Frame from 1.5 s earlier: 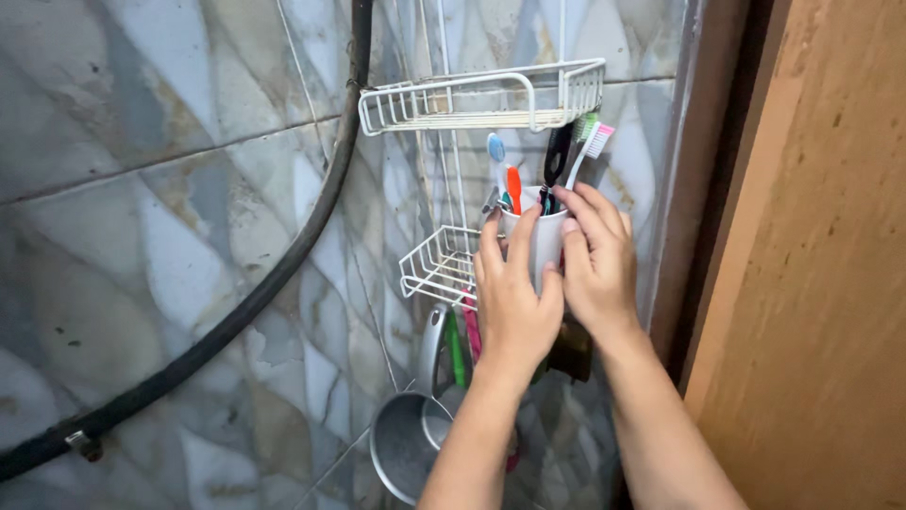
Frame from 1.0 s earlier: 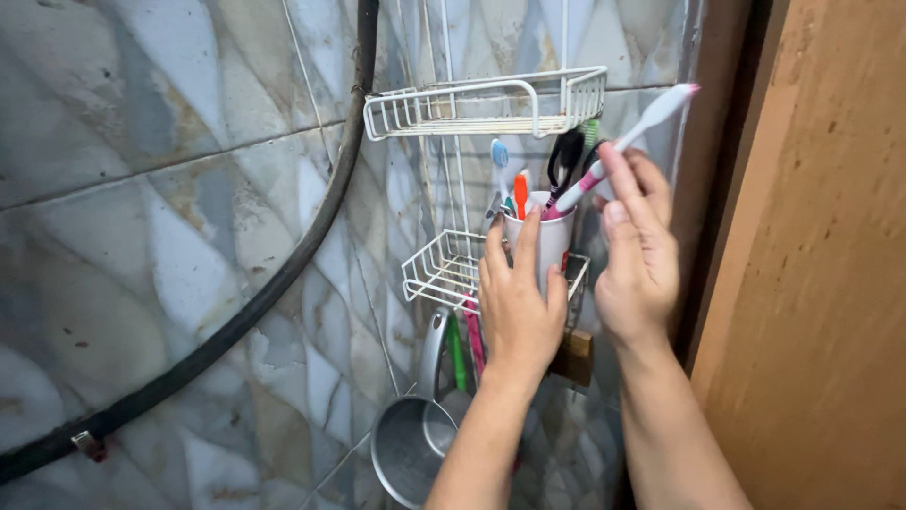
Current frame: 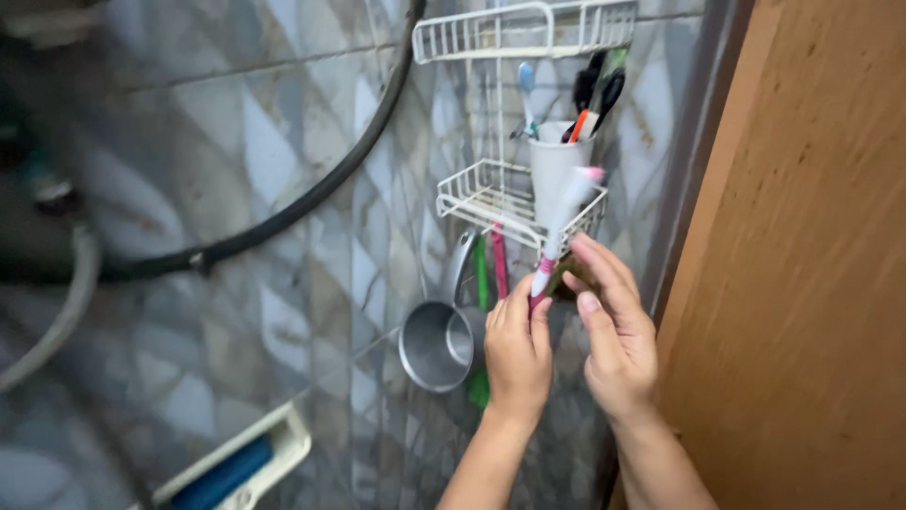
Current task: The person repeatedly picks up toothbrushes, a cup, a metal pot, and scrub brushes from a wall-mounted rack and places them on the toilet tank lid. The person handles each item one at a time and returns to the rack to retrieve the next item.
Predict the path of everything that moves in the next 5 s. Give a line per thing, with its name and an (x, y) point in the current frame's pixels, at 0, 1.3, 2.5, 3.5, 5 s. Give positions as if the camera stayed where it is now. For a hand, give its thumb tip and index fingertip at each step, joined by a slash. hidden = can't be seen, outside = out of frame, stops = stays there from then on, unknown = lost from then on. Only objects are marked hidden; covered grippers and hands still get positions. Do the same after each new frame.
pink and white toothbrush: (555, 241) outside outside outside hidden
left hand: (544, 299)/(536, 274) outside outside outside (479, 447)/(485, 415)
right hand: (589, 299)/(581, 252) outside outside outside (538, 423)/(526, 396)

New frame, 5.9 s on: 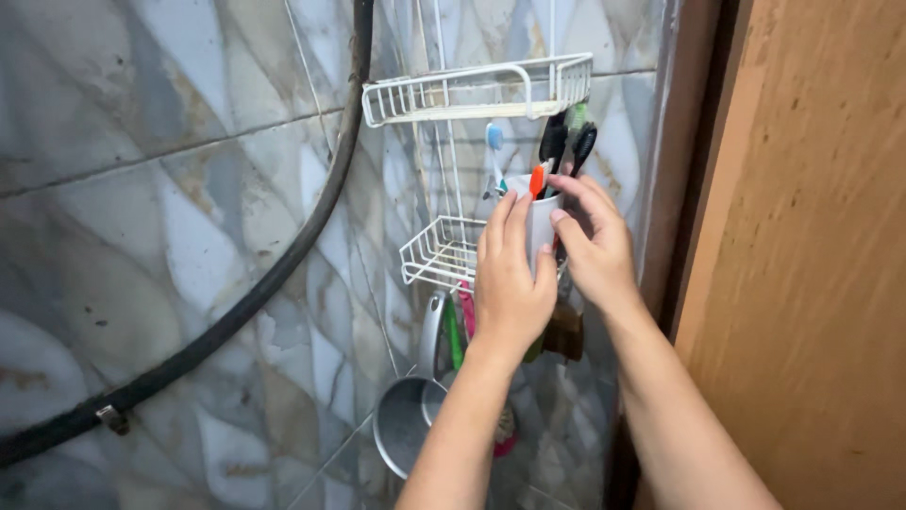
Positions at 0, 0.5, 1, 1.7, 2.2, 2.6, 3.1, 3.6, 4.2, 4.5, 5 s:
black and teal toothbrush: (572, 176) (572, 160) (597, 152) (610, 302) (435, 475) outside outside outside outside outside hidden
left hand: (547, 246)/(524, 193) (551, 246)/(535, 192) (563, 248)/(543, 197) (566, 275)/(574, 242) (466, 456)/(463, 444) outside outside outside outside outside outside
right hand: (558, 214)/(552, 182) (568, 199)/(563, 168) (604, 189)/(598, 151) (610, 357)/(605, 322) (478, 485)/(475, 454) outside outside outside outside outside outside

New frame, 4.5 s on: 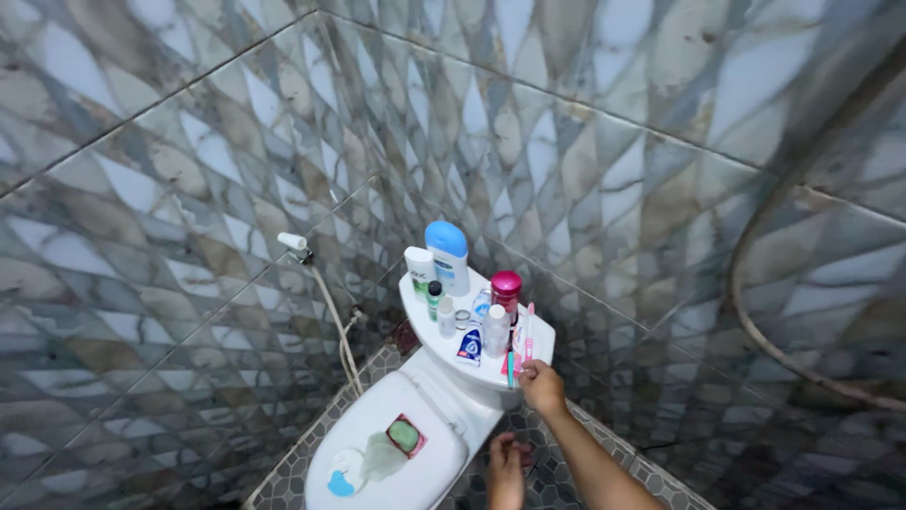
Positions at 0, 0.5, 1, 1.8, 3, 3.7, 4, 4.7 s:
left hand: (514, 435)/(514, 423) (598, 438)/(598, 424) outside unknown
right hand: (522, 367)/(523, 360) (619, 448)/(610, 444) outside unknown

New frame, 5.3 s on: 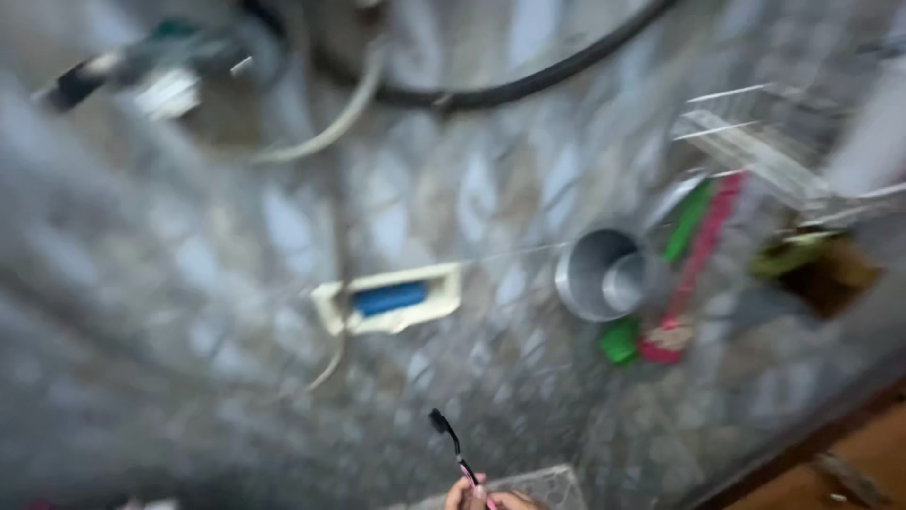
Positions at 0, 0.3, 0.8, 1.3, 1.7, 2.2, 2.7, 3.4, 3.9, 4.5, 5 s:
black and pink toothbrush: (466, 465) outside outside outside outside outside stops
left hand: (479, 467)/(473, 459) outside outside outside outside outside outside/(330, 502) (565, 448)/(576, 427) (736, 331)/(757, 302) (862, 172)/(893, 123) (868, 164)/(900, 135)
right hand: (483, 500)/(477, 478) outside outside outside outside outside (329, 500)/(322, 494) (657, 460)/(651, 447) (797, 344)/(802, 323) outside (885, 173)/outside

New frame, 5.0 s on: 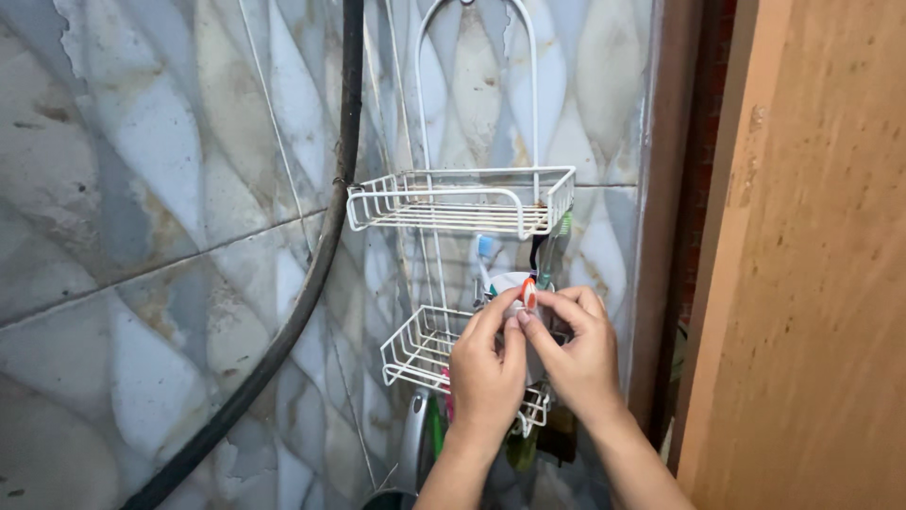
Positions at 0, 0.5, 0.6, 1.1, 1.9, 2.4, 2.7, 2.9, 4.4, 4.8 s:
orange toothbrush: (527, 297) (543, 294) (543, 296) (635, 409) outside outside outside hidden hidden hidden
left hand: (513, 318)/(516, 290) (530, 339)/(515, 293) (530, 342)/(518, 296) (558, 390)/(542, 343) outside outside outside unknown
right hand: (526, 316)/(534, 294) (542, 301)/(540, 287) (552, 295)/(547, 281) (653, 426)/(660, 412) outside outside outside unknown

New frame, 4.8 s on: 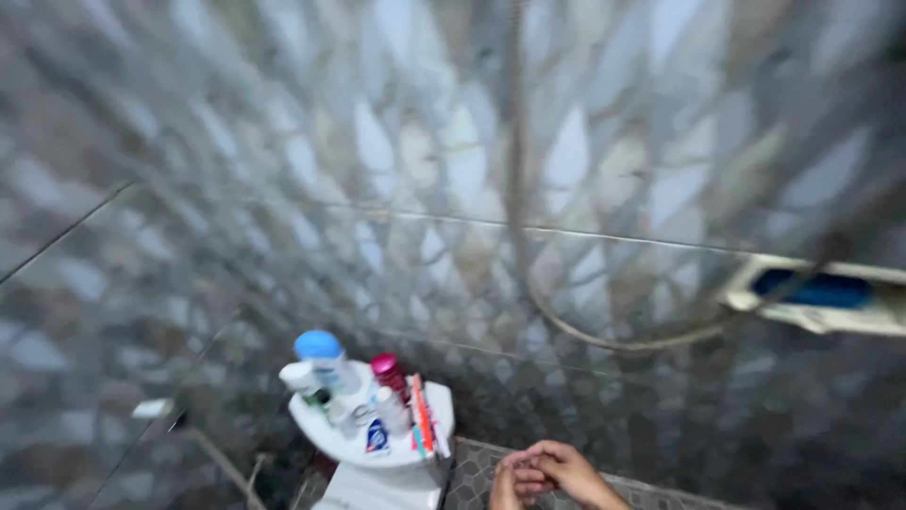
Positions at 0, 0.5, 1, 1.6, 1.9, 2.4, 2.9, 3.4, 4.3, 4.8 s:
left hand: (503, 444)/(526, 439) (666, 473)/(695, 492) outside outside outside unknown
right hand: (532, 454)/(524, 457) outside outside outside outside unknown

